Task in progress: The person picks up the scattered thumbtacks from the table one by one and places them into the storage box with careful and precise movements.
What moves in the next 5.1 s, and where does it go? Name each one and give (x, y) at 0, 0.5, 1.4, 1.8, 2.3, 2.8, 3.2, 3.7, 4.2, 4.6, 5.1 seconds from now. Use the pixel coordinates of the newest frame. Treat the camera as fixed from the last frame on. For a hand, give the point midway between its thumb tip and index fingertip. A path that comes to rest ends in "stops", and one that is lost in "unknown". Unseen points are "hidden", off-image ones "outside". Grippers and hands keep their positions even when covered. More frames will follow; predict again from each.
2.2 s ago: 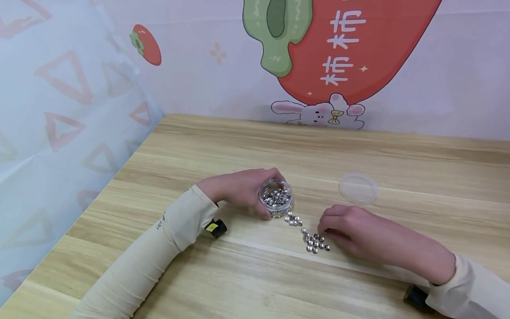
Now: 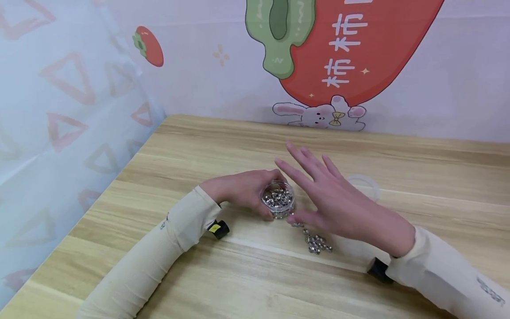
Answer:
silver thumbtack: (329, 248) (328, 248) (326, 249) (323, 231) (276, 186) hidden hidden hidden hidden hidden hidden
silver thumbtack: (324, 240) (324, 240) (324, 240) (324, 240) (324, 240) (324, 240) (324, 240) (323, 240) (322, 240) (323, 240) (280, 188)
right hand: (279, 194) (316, 221) (323, 254) (316, 235) (273, 191) (265, 183) (270, 194) (312, 219) (320, 247) (319, 246) (282, 199)

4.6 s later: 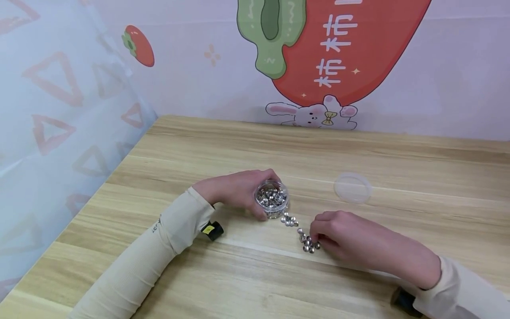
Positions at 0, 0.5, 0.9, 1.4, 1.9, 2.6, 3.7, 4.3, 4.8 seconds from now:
silver thumbtack: (316, 238) (273, 187) (272, 180) hidden hidden hidden hidden hidden hidden
silver thumbtack: (317, 245) (317, 245) (317, 245) (317, 245) (317, 245) (318, 245) (281, 197) hidden hidden
right hand: (313, 244) (275, 198) (266, 185) (262, 184) (290, 204) (316, 254) (282, 208) (264, 189) (278, 205)

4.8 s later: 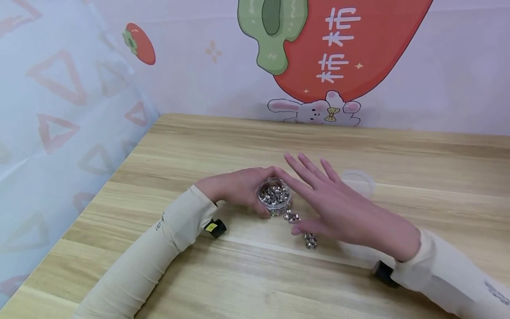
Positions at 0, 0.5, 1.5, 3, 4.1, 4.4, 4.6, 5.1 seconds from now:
silver thumbtack: (313, 233) (313, 233) (274, 183) hidden hidden hidden hidden hidden
silver thumbtack: hidden hidden (315, 241) (315, 241) (313, 238) (284, 197) (270, 182) hidden
right hand: (281, 203) (304, 229) (274, 192) (301, 226) (308, 242) (282, 204) (269, 189) (259, 180)

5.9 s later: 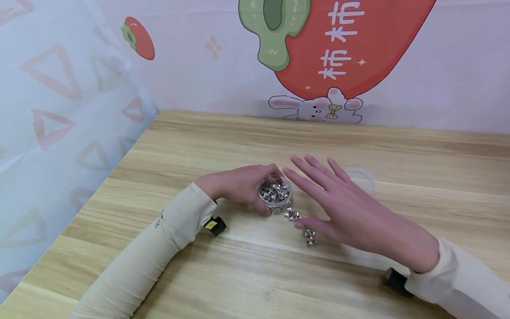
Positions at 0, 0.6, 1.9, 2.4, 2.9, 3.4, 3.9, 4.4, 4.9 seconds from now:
silver thumbtack: (312, 234) (312, 234) (296, 197) (279, 177) hidden hidden hidden hidden hidden
right hand: (287, 200) (306, 226) (293, 203) (272, 183) unknown

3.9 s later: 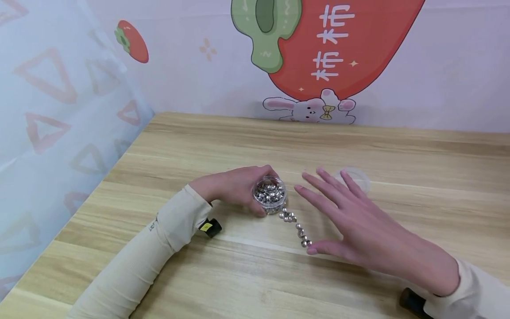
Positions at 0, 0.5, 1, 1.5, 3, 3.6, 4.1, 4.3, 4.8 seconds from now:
silver thumbtack: (308, 243) (307, 242) (309, 240) (272, 189) hidden hidden hidden hidden hidden
silver thumbtack: (304, 244) (304, 244) (304, 244) (304, 244) hidden (301, 244) (273, 195) (270, 186) hidden
right hand: (298, 223) (303, 247) (306, 242) (271, 196) (291, 240) (297, 251) (274, 205) (270, 194) (258, 185)

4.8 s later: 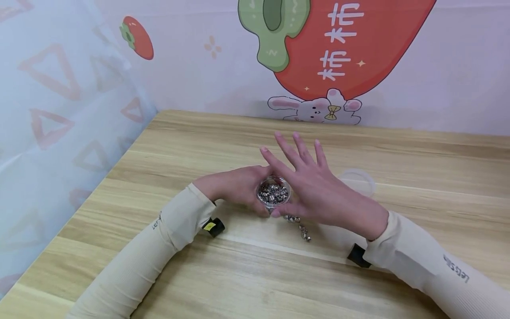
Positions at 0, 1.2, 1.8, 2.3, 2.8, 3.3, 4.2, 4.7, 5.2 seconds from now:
silver thumbtack: (308, 237) (310, 238) (308, 236) (281, 185) hidden hidden hidden hidden hidden
right hand: (264, 185) (306, 243) (307, 241) (280, 195) (269, 174) (269, 177) (304, 230) (300, 241) (300, 236)

